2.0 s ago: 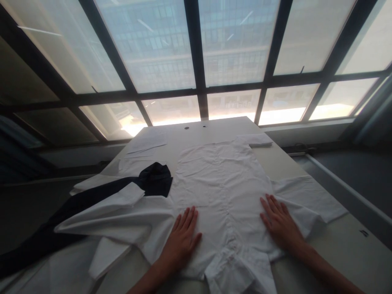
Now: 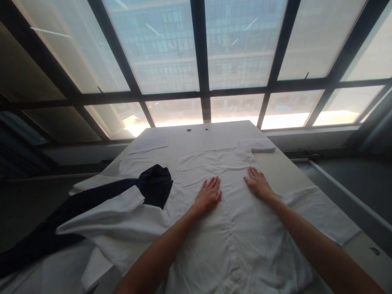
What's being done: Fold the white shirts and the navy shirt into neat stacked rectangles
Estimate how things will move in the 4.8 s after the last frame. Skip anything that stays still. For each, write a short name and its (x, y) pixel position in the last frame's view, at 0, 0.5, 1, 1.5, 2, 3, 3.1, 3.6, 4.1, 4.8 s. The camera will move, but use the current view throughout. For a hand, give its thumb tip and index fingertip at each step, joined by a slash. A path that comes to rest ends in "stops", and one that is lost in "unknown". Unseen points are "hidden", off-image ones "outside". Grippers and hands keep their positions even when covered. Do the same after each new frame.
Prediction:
right hand: (244, 178)/(247, 169) (233, 177)/(235, 168) (240, 168)/(243, 161) (226, 175)/(226, 168) (230, 173)/(231, 165) (231, 173)/(231, 165) (229, 173)/(230, 165) (232, 163)/(234, 157) (243, 161)/(243, 156) (223, 172)/(223, 165)

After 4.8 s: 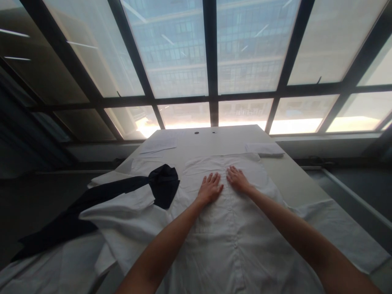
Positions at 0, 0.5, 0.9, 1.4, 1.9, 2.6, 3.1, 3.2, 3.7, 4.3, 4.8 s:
left hand: (223, 186)/(221, 175) (224, 185)/(222, 175) (216, 169)/(215, 163) (216, 166)/(213, 159) (225, 170)/(223, 163) (219, 161)/(218, 156) (201, 163)/(200, 158) (197, 162)/(197, 157) (219, 170)/(218, 164) stops
right hand: (230, 175)/(229, 167) (244, 167)/(246, 162) (235, 171)/(236, 165) (235, 171)/(236, 164) (227, 168)/(226, 163) unknown

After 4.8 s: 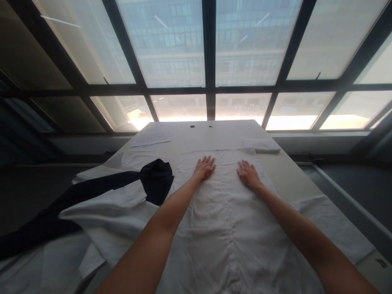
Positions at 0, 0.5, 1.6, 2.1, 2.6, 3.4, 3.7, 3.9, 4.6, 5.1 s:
left hand: (214, 165)/(214, 158) (226, 179)/(224, 170) (212, 180)/(212, 171) unknown
right hand: (238, 169)/(239, 162) (238, 169)/(239, 162) (240, 169)/(239, 163) (312, 196)/(309, 190) (350, 227)/(350, 228) (268, 204)/(263, 205) (290, 204)/(287, 197) (317, 205)/(323, 204) (237, 197)/(228, 182) (279, 229)/(272, 214)

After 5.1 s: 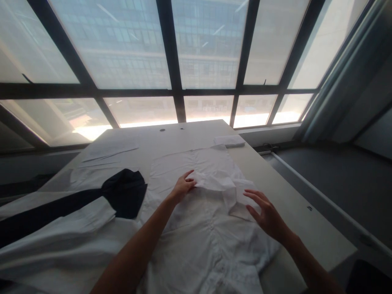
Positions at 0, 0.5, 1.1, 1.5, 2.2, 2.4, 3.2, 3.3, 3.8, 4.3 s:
left hand: (198, 181)/(194, 171) (163, 168)/(164, 165) (158, 173)/(157, 174) (160, 176)/(159, 176) (158, 176)/(158, 175) (158, 175)/(158, 173) (193, 187)/(195, 177) (192, 187)/(194, 177) (198, 190)/(200, 179) (199, 191)/(199, 180)
right hand: (248, 207)/(242, 196) (272, 226)/(271, 211) (276, 239)/(261, 223) (262, 195)/(255, 191) (244, 179)/(244, 179) (240, 186)/(237, 179) (229, 184)/(230, 173) (234, 179)/(236, 170) (226, 190)/(224, 178) (243, 199)/(242, 185)

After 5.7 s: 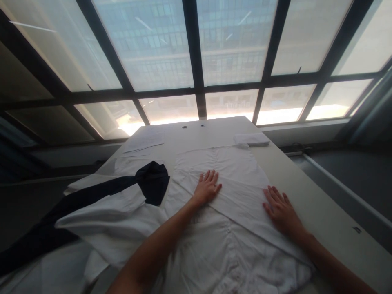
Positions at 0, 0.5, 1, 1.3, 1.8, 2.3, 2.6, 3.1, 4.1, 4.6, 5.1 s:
white collared shirt: (225, 208) (224, 207) (225, 206) (224, 206) (224, 204) (224, 203) (224, 199) (224, 200) (225, 202) (224, 201) (223, 204)
right hand: (266, 204)/(264, 191) (235, 207)/(234, 192) (236, 208)/(235, 193) (236, 208)/(235, 193) (251, 186)/(250, 175) (252, 149)/(249, 144) (251, 147)/(249, 144) (253, 144)/(254, 140) (244, 144)/(244, 144) (242, 188)/(238, 178) (243, 206)/(241, 191)

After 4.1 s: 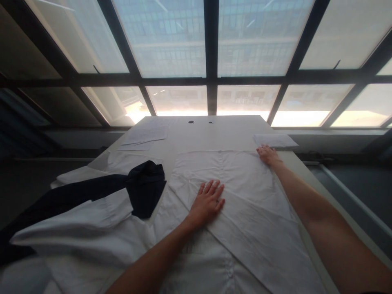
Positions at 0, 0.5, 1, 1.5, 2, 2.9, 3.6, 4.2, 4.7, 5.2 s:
white collared shirt: (228, 218) (228, 221) (226, 226) (222, 207) (222, 204) (222, 204) (222, 201) stops
left hand: (223, 200)/(224, 185) (222, 199)/(223, 183) (203, 209)/(205, 194) (203, 187)/(204, 175) (205, 174)/(204, 165) (199, 170)/(198, 161) stops
right hand: (257, 149)/(257, 149) (251, 208)/(247, 194) (251, 233)/(250, 211) (244, 205)/(245, 189) (245, 203)/(245, 188) (277, 211)/(281, 197) (279, 192)/(278, 188) (279, 188)/(278, 187) (257, 181)/(257, 172) (256, 171)/(263, 162)

